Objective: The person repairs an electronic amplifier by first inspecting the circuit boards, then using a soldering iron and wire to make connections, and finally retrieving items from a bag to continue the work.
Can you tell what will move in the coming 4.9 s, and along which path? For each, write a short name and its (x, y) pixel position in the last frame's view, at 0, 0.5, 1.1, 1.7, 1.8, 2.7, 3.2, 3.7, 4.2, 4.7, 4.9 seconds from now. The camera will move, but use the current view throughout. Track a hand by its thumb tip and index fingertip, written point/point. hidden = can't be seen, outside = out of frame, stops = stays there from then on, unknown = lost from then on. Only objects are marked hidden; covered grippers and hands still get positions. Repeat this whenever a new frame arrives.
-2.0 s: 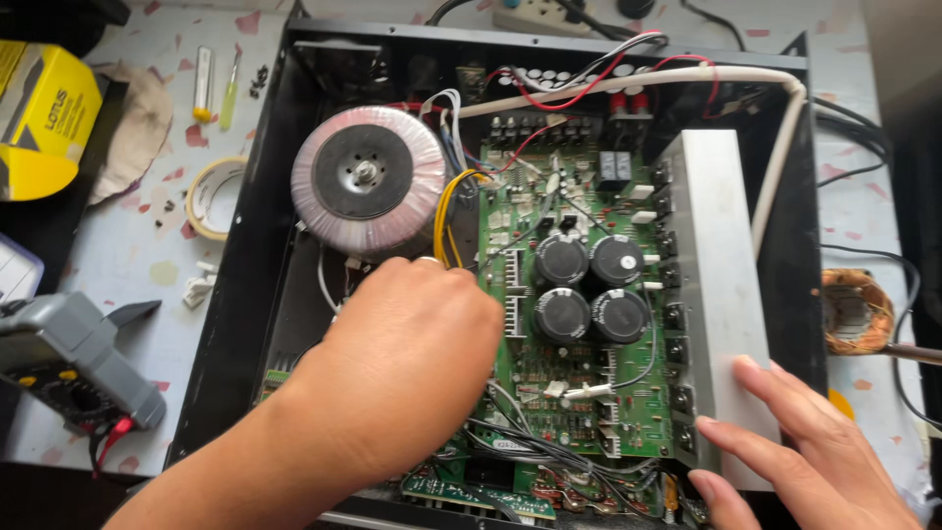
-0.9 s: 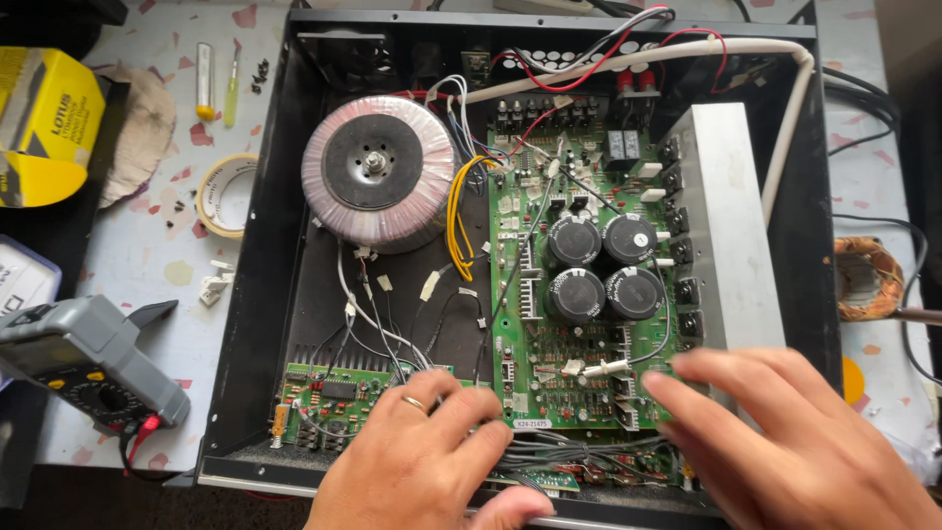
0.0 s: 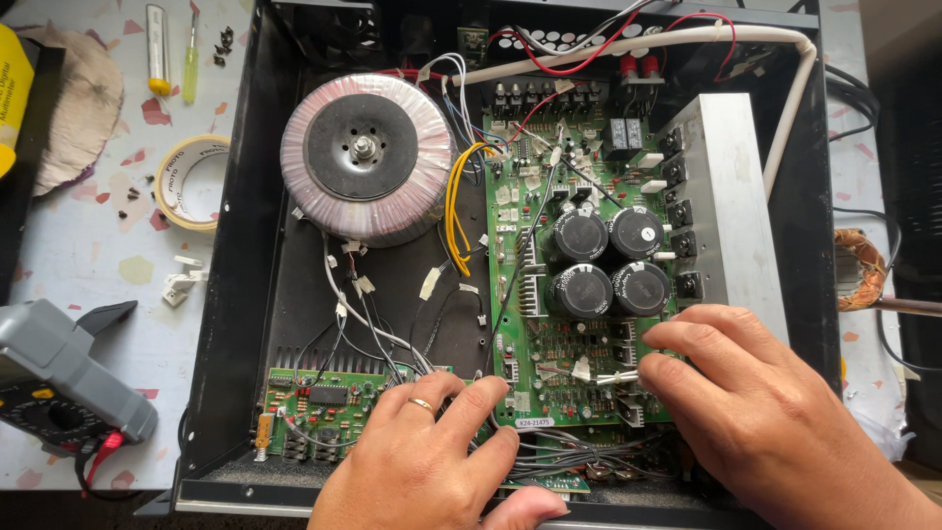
left hand: (565, 504)/(495, 446) (564, 503)/(496, 441) (562, 503)/(501, 440) (560, 507)/(494, 438) (557, 510)/(492, 440) (538, 529)/(494, 438) outside/(485, 436) outside/(487, 433) outside/(487, 440) outside/(517, 434) (538, 516)/(513, 433)
right hand: (660, 381)/(651, 371) (685, 480)/(647, 429) outside/(648, 423) outside/(641, 422) outside/(637, 424) outside/(632, 419) (612, 527)/(615, 420) (615, 527)/(615, 418) (620, 529)/(621, 418) outside/(654, 428) outside/(678, 413)

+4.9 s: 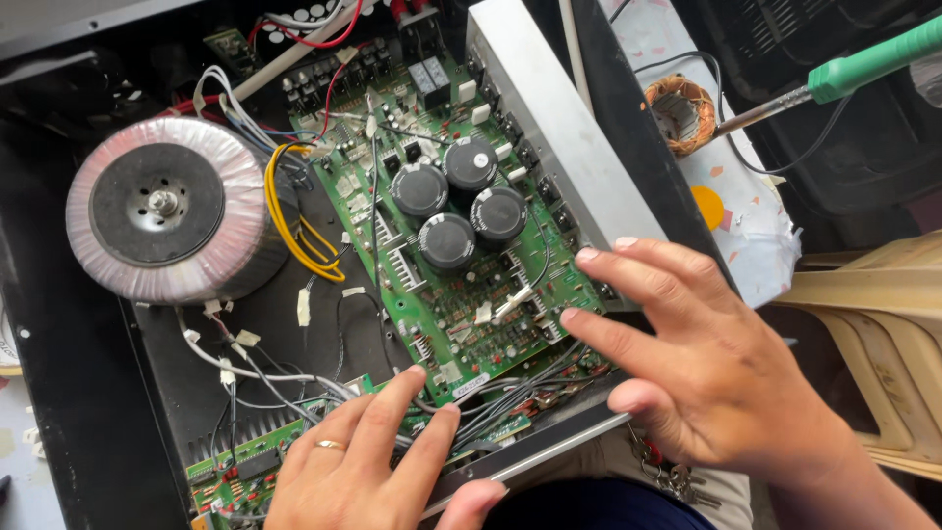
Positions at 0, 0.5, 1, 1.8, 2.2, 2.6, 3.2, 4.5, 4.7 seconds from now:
left hand: (496, 474)/(446, 410) (423, 442)/(453, 405) (427, 448)/(447, 409) (469, 490)/(433, 419) (467, 496)/(431, 422) (462, 502)/(430, 423) (472, 506)/(427, 423) stops
right hand: (635, 412)/(570, 316) (621, 410)/(562, 325) (598, 423)/(550, 312) (571, 425)/(538, 318) (583, 427)/(551, 341) (580, 430)/(549, 340) (574, 433)/(545, 343) (575, 429)/(544, 334) (580, 431)/(551, 320)

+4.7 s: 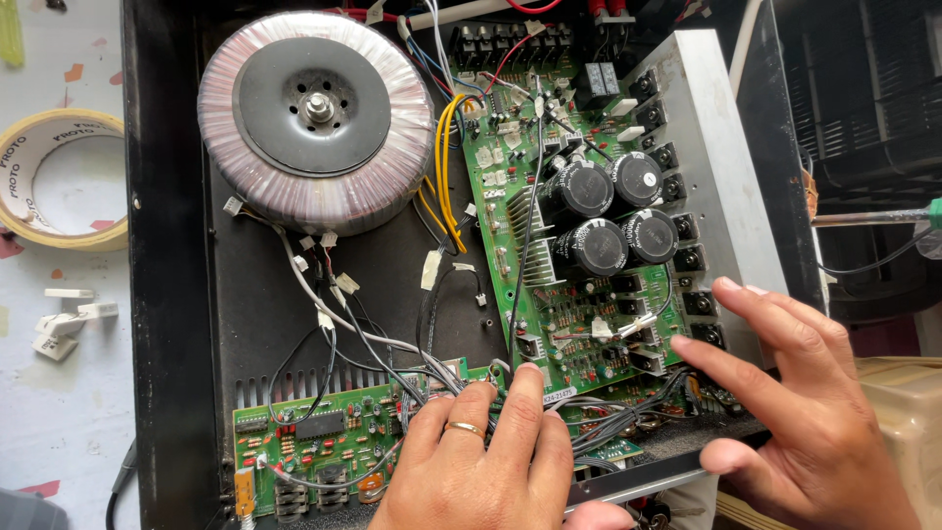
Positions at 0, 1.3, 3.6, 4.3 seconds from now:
green-handled soldering iron: (898, 216) outside (644, 242) (565, 308)
left hand: (636, 529)/(541, 422) (395, 389)/(440, 361) outside outside
right hand: (720, 470)/(683, 352) outside (717, 345)/(703, 275) (587, 437)/(577, 391)

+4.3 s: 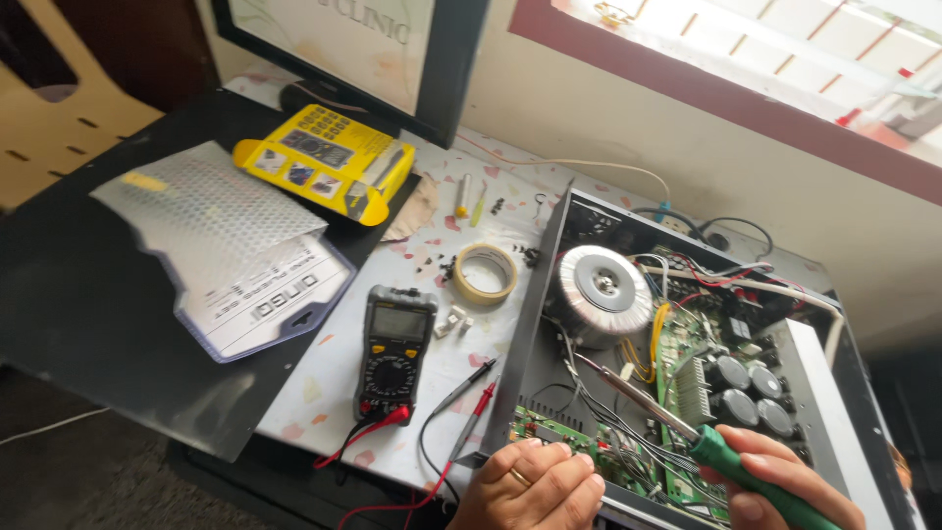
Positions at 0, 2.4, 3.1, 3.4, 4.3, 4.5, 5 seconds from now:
green-handled soldering iron: (709, 448) hidden hidden hidden outside outside outside
solder wire tube with yellow cap: (464, 196) hidden (488, 183) (687, 173) outside outside outside
left hand: (597, 499)/(601, 491) (462, 175)/(458, 169) (472, 193)/(460, 194) (618, 214)/(605, 205) outside/(886, 520) outside outside

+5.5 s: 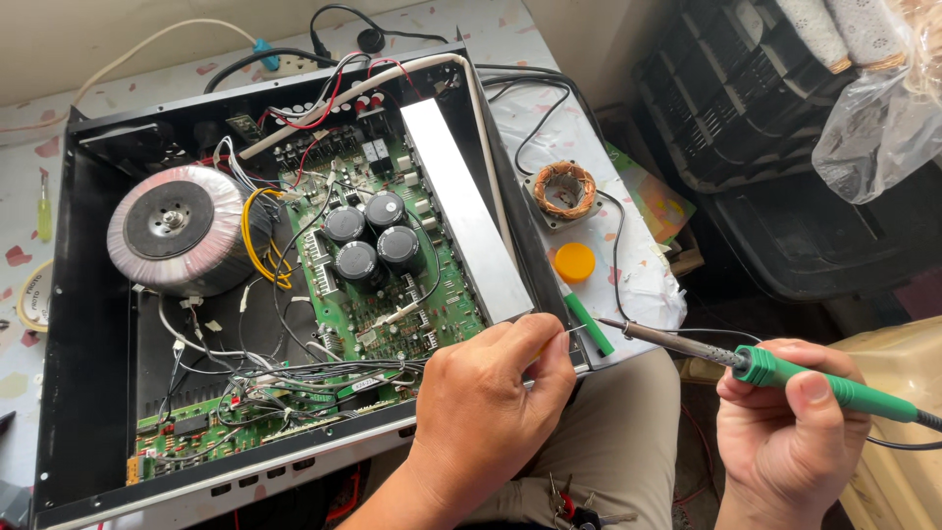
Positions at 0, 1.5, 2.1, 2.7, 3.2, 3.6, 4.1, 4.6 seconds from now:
green-handled soldering iron: (761, 368) (756, 371) (756, 373) (758, 370) (660, 297) (664, 303) (698, 269) (699, 241)
right hand: (805, 376)/(783, 358) (797, 383)/(780, 361) (799, 384)/(782, 362) (798, 382)/(782, 360) (651, 320)/(662, 313) (647, 327)/(660, 319) (709, 272)/(723, 273) (720, 227)/(727, 248)

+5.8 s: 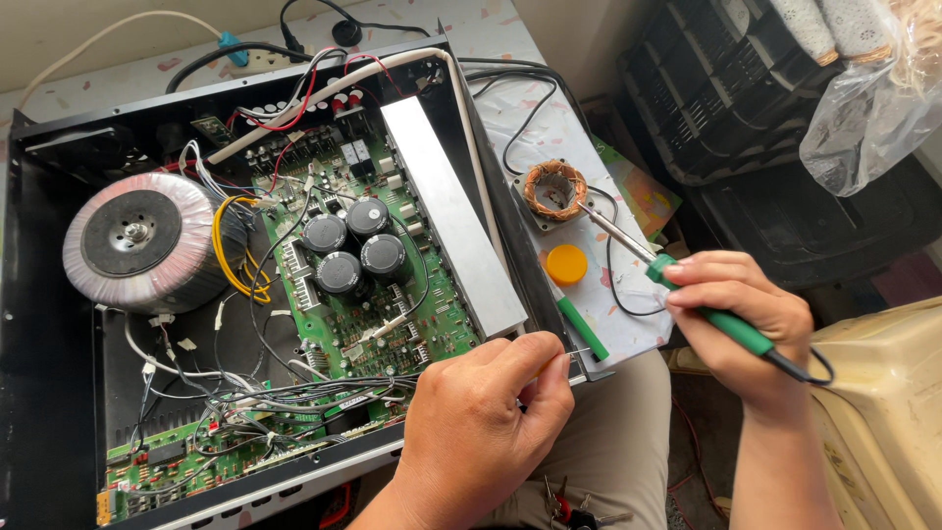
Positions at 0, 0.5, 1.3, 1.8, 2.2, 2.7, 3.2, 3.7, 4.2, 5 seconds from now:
green-handled soldering iron: (668, 274) (669, 271) (657, 259) (669, 253) (691, 258) (720, 256) (705, 251) (693, 245) (757, 308) (757, 371)
solder wire tube with yellow cap: hidden hidden (515, 383) (574, 343) (567, 325) (567, 325) (570, 326) (570, 324) (566, 338) (567, 341)
left hand: (556, 363)/(550, 375) (552, 364)/(549, 373) (544, 352)/(550, 357) (559, 346)/(573, 293) (578, 329)/(574, 287) (580, 331)/(576, 291) (580, 329)/(577, 290) (582, 329)/(579, 291) (586, 330)/(583, 306) (587, 330)/(584, 329)
right hand: (665, 295)/(670, 300) (669, 297)/(668, 308) (670, 297)/(659, 305) (675, 287)/(667, 295) (680, 281)/(690, 277) (734, 257)/(742, 266) (739, 242)/(731, 262) (730, 236)/(727, 256) (814, 316)/(775, 302) (789, 399)/(787, 366)

